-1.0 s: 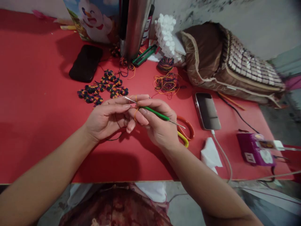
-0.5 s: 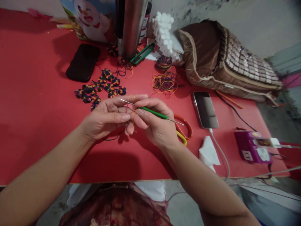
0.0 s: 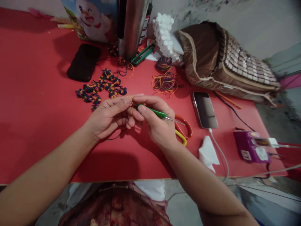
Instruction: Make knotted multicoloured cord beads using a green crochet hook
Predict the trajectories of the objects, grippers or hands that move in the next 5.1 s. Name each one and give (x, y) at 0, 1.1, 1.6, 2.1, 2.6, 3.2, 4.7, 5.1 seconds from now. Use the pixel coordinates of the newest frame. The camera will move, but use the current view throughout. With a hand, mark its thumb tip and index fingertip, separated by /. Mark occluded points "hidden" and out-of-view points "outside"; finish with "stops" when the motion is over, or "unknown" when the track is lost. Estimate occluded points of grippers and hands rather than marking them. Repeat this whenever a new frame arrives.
green crochet hook: hidden (142, 96) (143, 96) (144, 96) (149, 120) (155, 126) (159, 127) (154, 131)
multicoloured working cord with knotted bead: (132, 105) (128, 104) (127, 105) (127, 106) (132, 110) (134, 111) (137, 112) (134, 112)
left hand: (137, 99)/(142, 100) (128, 95)/(134, 94) (126, 89)/(133, 92) (127, 88)/(133, 92) (135, 94)/(137, 104) (138, 115)/(140, 107) (135, 114)/(141, 101) (137, 110)/(139, 101)

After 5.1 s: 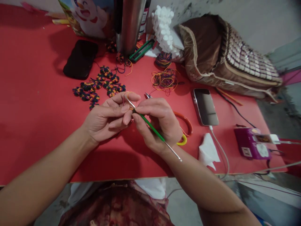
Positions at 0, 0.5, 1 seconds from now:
green crochet hook: (153, 129) (158, 113) (154, 111)
left hand: (136, 108)/(137, 99) (129, 103)/(135, 94) (133, 111)/(139, 102)
right hand: (131, 118)/(130, 113) (143, 104)/(140, 105) (147, 98)/(142, 109)

